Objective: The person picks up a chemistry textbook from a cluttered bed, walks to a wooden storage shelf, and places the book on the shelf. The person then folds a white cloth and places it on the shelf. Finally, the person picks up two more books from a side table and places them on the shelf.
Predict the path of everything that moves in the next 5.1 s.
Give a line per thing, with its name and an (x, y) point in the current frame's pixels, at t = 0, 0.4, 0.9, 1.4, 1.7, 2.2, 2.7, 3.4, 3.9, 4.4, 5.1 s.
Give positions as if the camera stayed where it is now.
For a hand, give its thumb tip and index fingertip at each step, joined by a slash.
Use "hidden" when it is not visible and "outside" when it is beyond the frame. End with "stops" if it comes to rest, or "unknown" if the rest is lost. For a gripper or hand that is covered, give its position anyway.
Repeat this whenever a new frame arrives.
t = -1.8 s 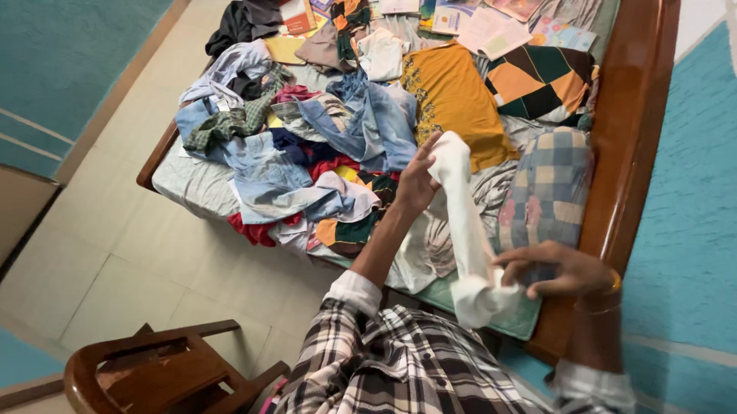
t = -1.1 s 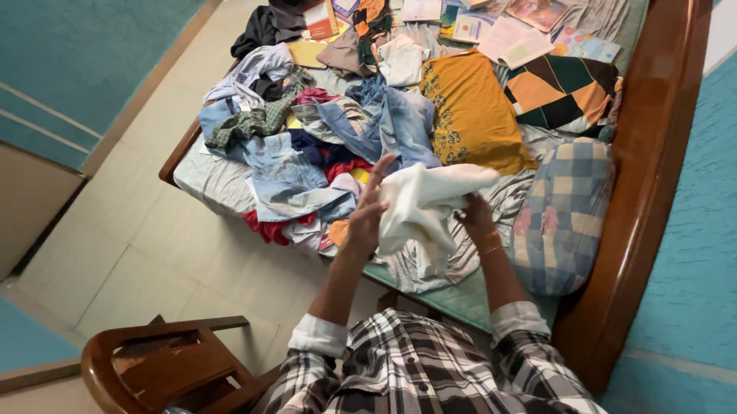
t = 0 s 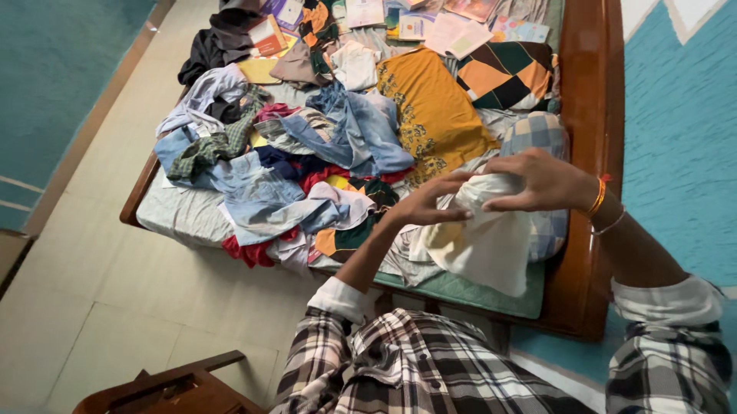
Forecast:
white cloth trousers: (486, 228) (486, 221) (485, 225) (523, 220) (530, 224) (480, 204) (447, 213) (462, 207) (499, 161) (569, 116) (604, 122)
left hand: (469, 213)/(479, 182) (484, 200)/(484, 182) (455, 216)/(456, 196) (459, 214)/(458, 185) (431, 219)/(470, 217) (450, 179)/(438, 124) (465, 179)/(438, 122) (472, 172)/(470, 96) (452, 189)/(443, 156) (445, 199)/(435, 171) (448, 223)/(444, 211)
right hand: (489, 206)/(486, 177) (496, 205)/(488, 169) (539, 182)/(538, 169) (581, 177)/(591, 162) (600, 174)/(612, 153) (520, 178)/(540, 164) (468, 181)/(472, 169) (466, 177)/(465, 121) (517, 97)/(549, 48) (631, 86)/(684, 26) (712, 89)/outside

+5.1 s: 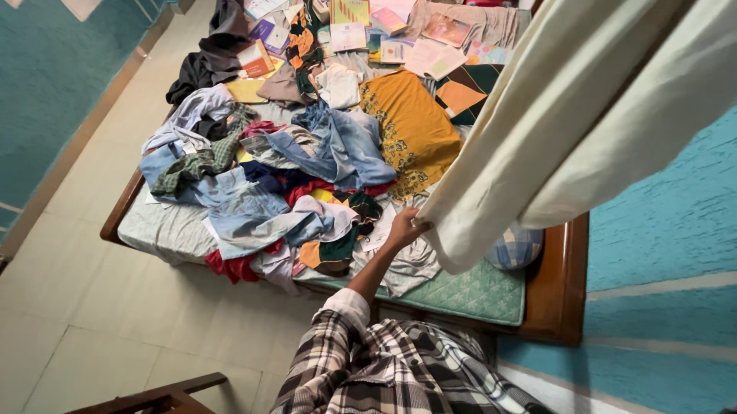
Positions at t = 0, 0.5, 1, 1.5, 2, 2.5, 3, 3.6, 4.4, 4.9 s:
white cloth trousers: (564, 127) (532, 139) (473, 166) (445, 184) (419, 189) (459, 161) (435, 168) (437, 162) (407, 181) (410, 138)
left hand: (431, 226)/(428, 215) (323, 203)/(319, 207) (268, 185)/(263, 195) (403, 173)/(406, 169) (419, 166)/(429, 157) (380, 203)/(366, 190) (346, 168)/(350, 169) (319, 157)/(330, 160) (391, 148)/(390, 149) (384, 150)/(381, 143)

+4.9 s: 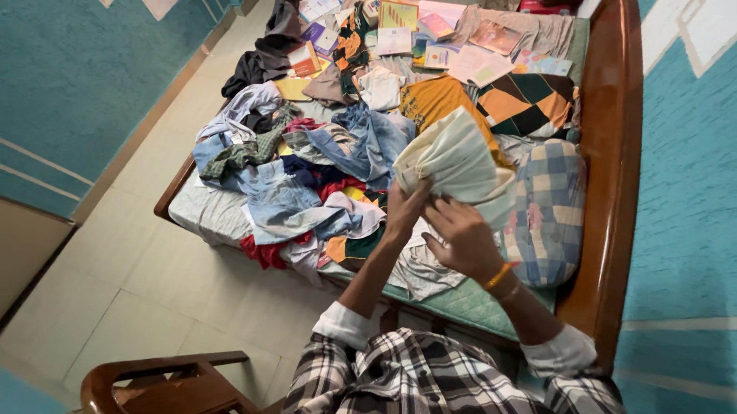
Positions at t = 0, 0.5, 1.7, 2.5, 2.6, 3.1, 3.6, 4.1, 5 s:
white cloth trousers: (458, 170) (441, 206) (219, 182) (79, 118) (62, 117) (8, 95) (37, 54) (64, 9) outside
left hand: (429, 179)/(426, 170) (401, 188)/(404, 177) (219, 210)/(196, 186) (85, 140)/(66, 129) (70, 140)/(50, 128) (8, 120)/outside (31, 75)/(15, 50) (56, 28)/(49, 5) outside
right hand: (426, 234)/(429, 202) (476, 234)/(454, 191) (245, 183)/(216, 148) (104, 112)/(67, 92) (86, 109)/(50, 90) (31, 91)/(6, 66) (58, 57)/(42, 29) (78, 14)/outside outside

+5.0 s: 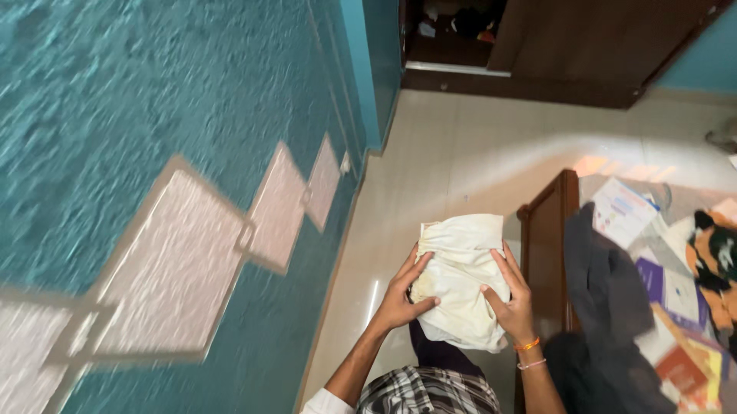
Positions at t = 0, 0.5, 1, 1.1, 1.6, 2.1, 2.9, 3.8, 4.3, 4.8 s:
white cloth trousers: (461, 279) (483, 105) (485, 6) outside outside outside outside outside outside outside
left hand: (436, 303)/(432, 254) (461, 149)/(453, 111) (463, 54)/(459, 23) (463, 43)/(460, 14) (465, 12)/outside outside outside outside outside outside
right hand: (485, 288)/(493, 253) (498, 130)/(503, 100) (495, 38)/(500, 15) (494, 30)/(500, 8) (497, 2)/outside outside outside outside outside outside

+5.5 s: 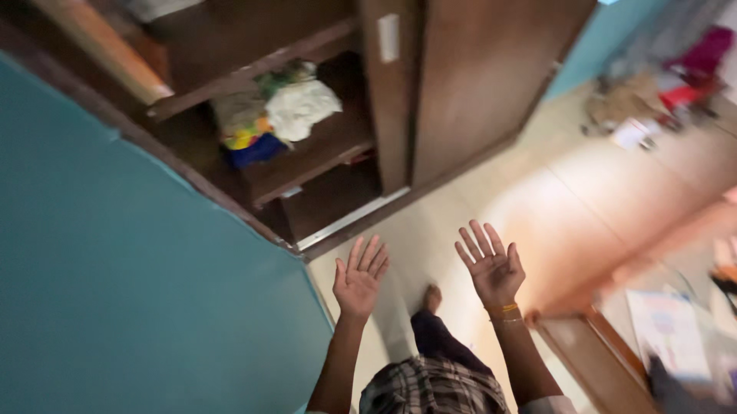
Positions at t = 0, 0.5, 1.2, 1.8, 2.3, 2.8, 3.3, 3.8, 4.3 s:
left hand: (336, 260)/(361, 238) (459, 303)/(491, 298) outside outside outside unknown
right hand: (515, 242)/(485, 225) outside/(651, 409) outside outside unknown

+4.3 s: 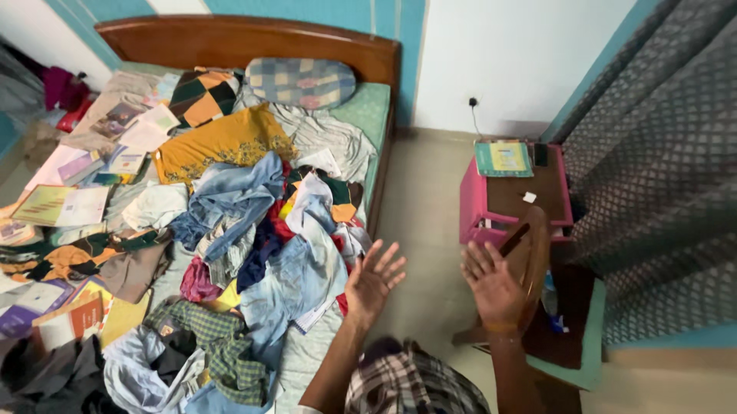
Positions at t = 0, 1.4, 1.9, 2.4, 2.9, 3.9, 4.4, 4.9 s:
stack of books with green chemistry textbook: (503, 159) (503, 159) (494, 138) (502, 142) (505, 140) (470, 126) (406, 123) (326, 177)
left hand: (356, 260)/(381, 242) (434, 77)/(446, 86) (465, 98)/(463, 96) (477, 98)/(474, 84) (477, 93)/(481, 90) (428, 97)/(433, 91) (380, 109)/(375, 93) (303, 172)/(286, 173)
right hand: (507, 265)/(487, 245) (503, 125)/(503, 125) (493, 99)/(499, 104) (495, 100)/(509, 106) (495, 103)/(501, 107) (474, 96)/(488, 92) (423, 98)/(427, 80) (338, 141)/(322, 126)

